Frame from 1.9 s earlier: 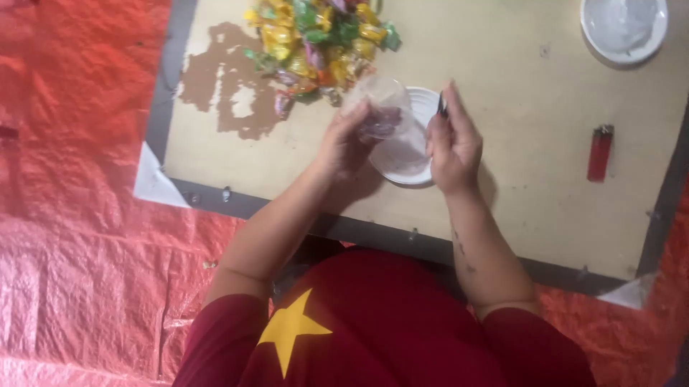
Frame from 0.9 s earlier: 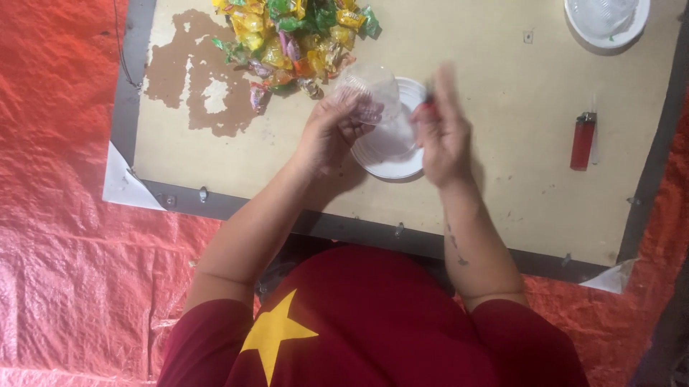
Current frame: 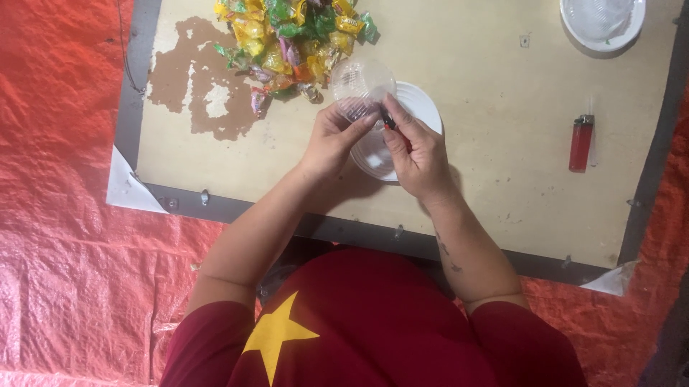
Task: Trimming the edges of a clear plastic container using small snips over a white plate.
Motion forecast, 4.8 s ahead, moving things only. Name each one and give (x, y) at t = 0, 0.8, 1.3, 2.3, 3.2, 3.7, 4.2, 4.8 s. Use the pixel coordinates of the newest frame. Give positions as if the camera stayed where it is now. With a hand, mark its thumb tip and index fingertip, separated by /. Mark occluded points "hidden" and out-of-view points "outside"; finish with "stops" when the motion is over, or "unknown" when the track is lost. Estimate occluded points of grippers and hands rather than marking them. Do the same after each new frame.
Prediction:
clear ribbed plastic container: (363, 89) (360, 102) (364, 100) (361, 111) (366, 103) (369, 105) (371, 107) (385, 121)
small red-handled snips: (389, 121) (387, 127) (400, 134) (387, 132) (401, 139) (406, 141) (405, 142) (421, 142)
left hand: (375, 119)/(379, 108) (381, 130)/(387, 117) (380, 126)/(379, 117) (381, 131)/(386, 125) (380, 134)/(382, 129) (384, 139)/(387, 130) (385, 141)/(388, 128) (400, 158)/(402, 147)
right hand: (388, 131)/(386, 99) (391, 128)/(383, 93) (387, 141)/(389, 103) (389, 132)/(378, 102) (405, 143)/(391, 110) (401, 147)/(386, 111) (405, 149)/(390, 115) (412, 136)/(407, 105)

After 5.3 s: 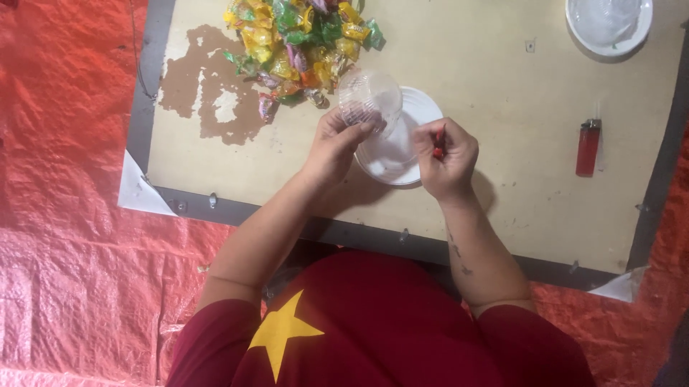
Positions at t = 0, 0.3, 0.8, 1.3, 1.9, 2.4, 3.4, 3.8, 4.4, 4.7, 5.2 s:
clear ribbed plastic container: (370, 101) (387, 106) (398, 122) (384, 106) (383, 112) (380, 109) (373, 119) (373, 119) (375, 116) stops
small red-handled snips: (438, 145) (428, 144) (431, 142) (402, 136) (395, 134) (397, 138) (403, 148) (399, 148) (392, 144) stops
left hand: (370, 123)/(374, 116) (396, 145)/(401, 136) (401, 153)/(407, 132) (376, 120)/(386, 113) (381, 126)/(389, 116) (382, 136)/(386, 121) (366, 127)/(378, 124) (368, 120)/(378, 126) (374, 124)/(379, 134) stops
right hand: (416, 131)/(415, 137) (400, 130)/(405, 120) (400, 135)/(414, 125) (393, 139)/(398, 105) (396, 140)/(390, 109) (398, 144)/(387, 110) (395, 150)/(386, 119) (391, 151)/(383, 121) (396, 151)/(385, 123) (396, 151)/(385, 124) (393, 148)/(384, 117)

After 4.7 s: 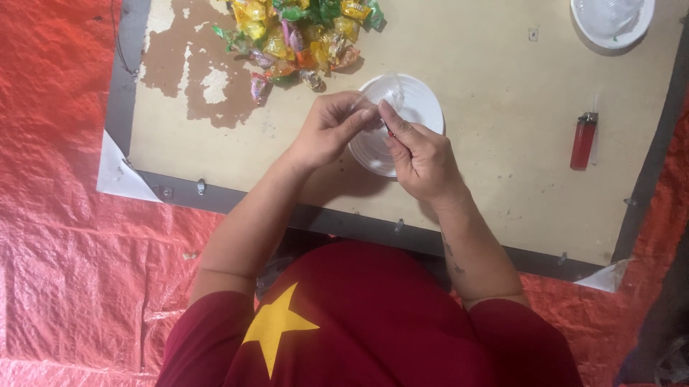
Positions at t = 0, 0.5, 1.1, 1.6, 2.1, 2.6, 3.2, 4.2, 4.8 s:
clear ribbed plastic container: (378, 102) (380, 100) (384, 96) (378, 93) (371, 67) (371, 72) (368, 75) (362, 89) (355, 88)
small red-handled snips: (390, 131) (391, 131) (409, 126) (414, 123) (402, 120) (395, 127) (396, 123) (391, 123) (396, 121)
left hand: (374, 112)/(380, 122) (374, 111)/(380, 120) (374, 112)/(385, 104) (371, 110)/(383, 109) (367, 101)/(375, 96) (363, 101)/(373, 105) (364, 98)/(375, 102) (385, 122)/(389, 111) (384, 120)/(391, 107)
right hand: (395, 140)/(385, 111) (393, 137)/(385, 104) (402, 133)/(419, 84) (399, 124)/(415, 89) (397, 126)/(405, 91) (392, 131)/(394, 98) (396, 131)/(392, 98) (397, 132)/(392, 98) (403, 136)/(392, 101)

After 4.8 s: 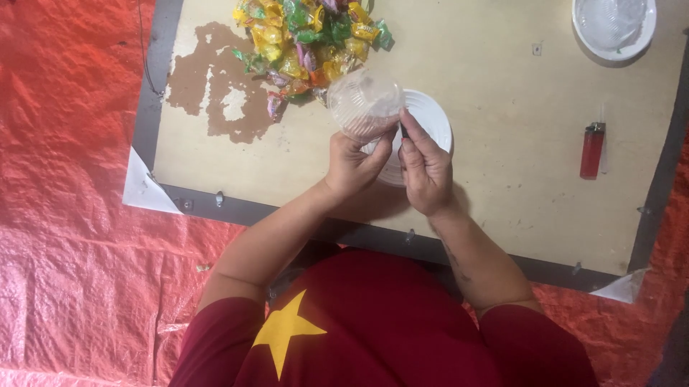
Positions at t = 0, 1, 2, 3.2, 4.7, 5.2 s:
clear ribbed plastic container: (365, 103) (377, 94) (380, 93) (374, 102) (371, 101) (377, 97)
small red-handled snips: (405, 133) hidden (409, 136) (400, 134) (423, 152) (407, 135)
left hand: (393, 132)/(400, 120) (379, 134)/(386, 128) (385, 125)/(392, 122) (394, 136)/(400, 128) (392, 135)/(399, 126) (391, 130)/(397, 123)
right hand: (411, 147)/(400, 114) (477, 124)/(464, 97) (403, 142)/(406, 108) (406, 144)/(400, 115) (426, 139)/(410, 114) (406, 142)/(405, 110)

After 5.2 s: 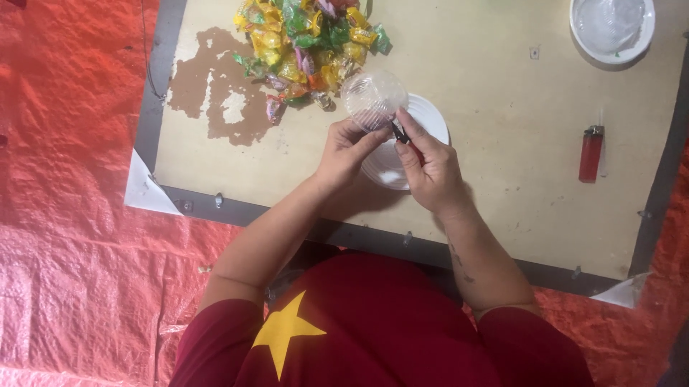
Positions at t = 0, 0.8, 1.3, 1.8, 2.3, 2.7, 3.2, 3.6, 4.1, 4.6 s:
clear ribbed plastic container: (374, 100) (376, 112) (379, 110) (385, 113) (389, 118) stops
small red-handled snips: (403, 138) (409, 142) (413, 145) (411, 145) (412, 150) (410, 152) (405, 153) (395, 136) (405, 136) (416, 136)
left hand: (387, 133)/(393, 126) (396, 142)/(400, 137) (377, 129)/(382, 127) (373, 126)/(382, 127) (375, 121)/(383, 131) (380, 123)/(385, 138) (378, 125)/(381, 140) (369, 117)/(380, 138) (369, 125)/(384, 141) (364, 119)/(377, 138)
right hand: (402, 145)/(401, 113) (418, 131)/(409, 102) (400, 150)/(406, 117) (403, 145)/(404, 116) (402, 151)/(399, 123) (402, 153)/(396, 127) (398, 153)/(391, 131) (394, 154)/(378, 134) (400, 150)/(393, 122) (416, 143)/(412, 111)

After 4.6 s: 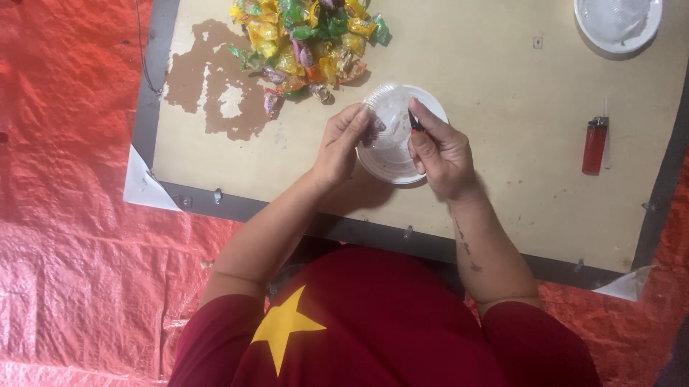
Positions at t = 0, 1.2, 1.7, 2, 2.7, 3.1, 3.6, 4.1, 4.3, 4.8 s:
clear ribbed plastic container: (386, 114) (390, 104) (389, 111) (389, 111) (390, 115) (385, 114) (377, 103) (383, 104) (387, 95) (380, 81)
small red-handled snips: (417, 128) (409, 138) (408, 146) (407, 146) (399, 147) (392, 131) (406, 136) (400, 141) (404, 135) (400, 135)
left hand: (364, 111)/(377, 131) (369, 104)/(380, 118) (373, 108)/(381, 124) (376, 111)/(382, 127) (377, 113)/(380, 137) (372, 111)/(377, 134) (348, 91)/(357, 120) (376, 109)/(382, 106) (376, 114)/(378, 100) (381, 116)/(367, 112)
right hand: (417, 135)/(413, 103) (398, 142)/(401, 104) (400, 145)/(398, 114) (398, 148)/(395, 115) (396, 153)/(387, 123) (393, 150)/(376, 129) (398, 150)/(401, 117) (386, 147)/(389, 111) (399, 142)/(404, 109) (390, 142)/(395, 109)

